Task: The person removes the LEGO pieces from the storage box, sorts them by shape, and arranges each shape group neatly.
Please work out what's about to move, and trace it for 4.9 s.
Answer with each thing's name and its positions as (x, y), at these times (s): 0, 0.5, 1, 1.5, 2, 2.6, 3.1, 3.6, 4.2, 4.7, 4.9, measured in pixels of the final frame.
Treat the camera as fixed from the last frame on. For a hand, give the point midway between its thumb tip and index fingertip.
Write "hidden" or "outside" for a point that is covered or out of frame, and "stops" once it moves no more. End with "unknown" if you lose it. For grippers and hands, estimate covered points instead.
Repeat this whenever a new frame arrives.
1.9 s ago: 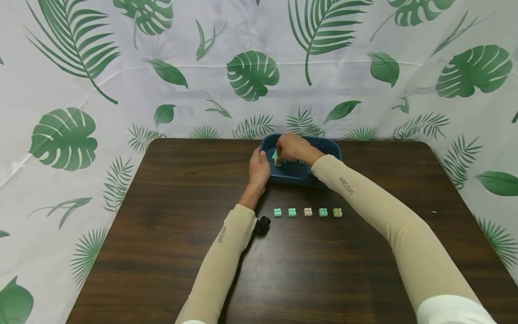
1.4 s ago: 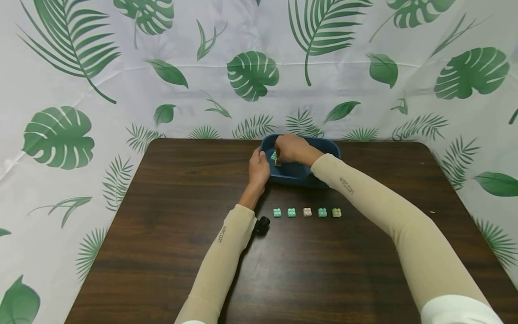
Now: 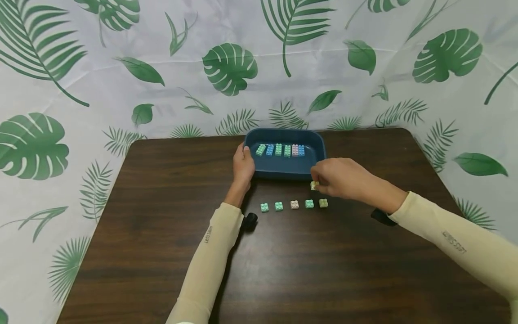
small yellow square LEGO brick: (314, 185) (333, 199) (338, 202) stops
blue rectangular LEGO brick: (301, 150) (301, 150) (301, 150) (301, 150) (301, 150) (301, 150) (301, 150) (300, 149) (301, 147) (280, 174) (271, 196)
right hand: (320, 188) (338, 200) (342, 204) (341, 198) (325, 159) (305, 149) (302, 150) (303, 151) (304, 150) (283, 176) (274, 196)

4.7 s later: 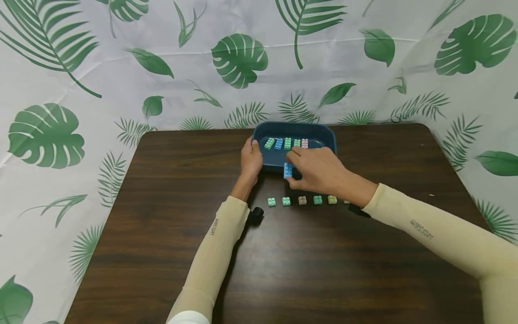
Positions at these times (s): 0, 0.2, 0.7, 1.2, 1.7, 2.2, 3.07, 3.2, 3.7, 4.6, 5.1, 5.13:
blue rectangular LEGO brick: (288, 170) (279, 192) (275, 214) (274, 221) stops
right hand: (292, 172) (282, 192) (279, 216) (278, 223) (278, 210) (301, 150) (305, 143) (305, 144) stops

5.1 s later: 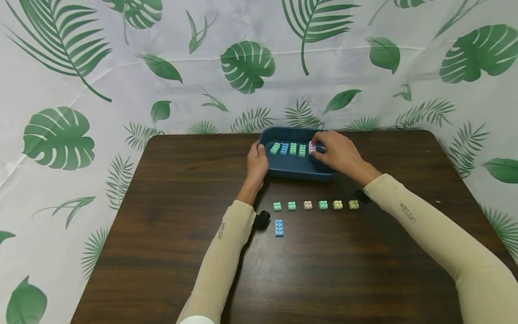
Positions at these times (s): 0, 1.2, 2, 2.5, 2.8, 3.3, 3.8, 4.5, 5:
pink rectangular LEGO brick: (312, 147) (294, 219) (294, 226) stops
right hand: (313, 151) (296, 222) (296, 228) (296, 229) (300, 195) (307, 152) (308, 150) (303, 154) (304, 154)

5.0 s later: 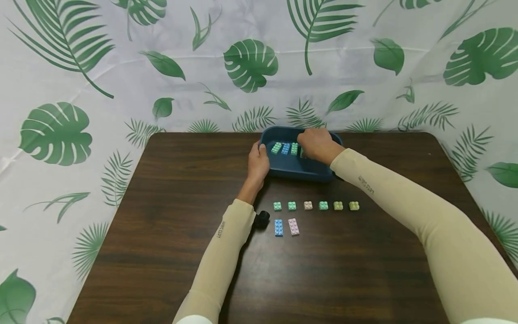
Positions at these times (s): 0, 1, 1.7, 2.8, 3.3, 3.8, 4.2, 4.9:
green rectangular LEGO brick: (303, 151) (311, 154) (311, 210) (312, 223) stops
right hand: (305, 154) (313, 154) (313, 210) (313, 222) (315, 219) (317, 155) (306, 151) (301, 151)

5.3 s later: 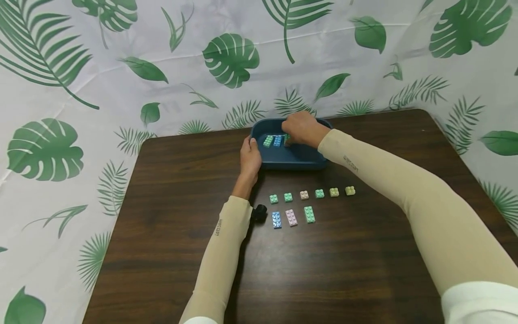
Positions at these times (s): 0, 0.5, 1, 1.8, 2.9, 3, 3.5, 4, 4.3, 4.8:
green rectangular LEGO brick: (287, 140) (291, 143) (309, 169) (324, 208) stops
right hand: (292, 143) (295, 147) (311, 169) (326, 208) (327, 211) (326, 207) (296, 157) (276, 138) stops

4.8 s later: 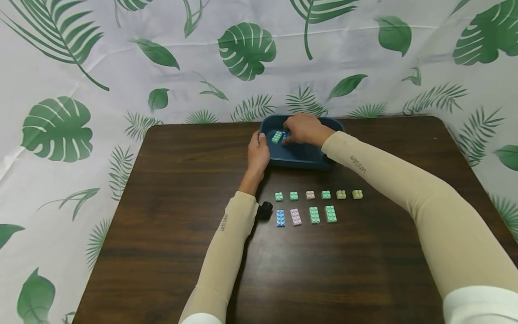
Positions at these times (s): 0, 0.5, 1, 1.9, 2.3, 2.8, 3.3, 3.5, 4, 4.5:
blue rectangular LEGO brick: (286, 138) (289, 137) (296, 145) (337, 193) (347, 209) (348, 213) stops
right hand: (287, 138) (290, 139) (297, 146) (340, 194) (349, 210) (348, 213) (344, 210) (338, 197) (300, 136) (290, 132)

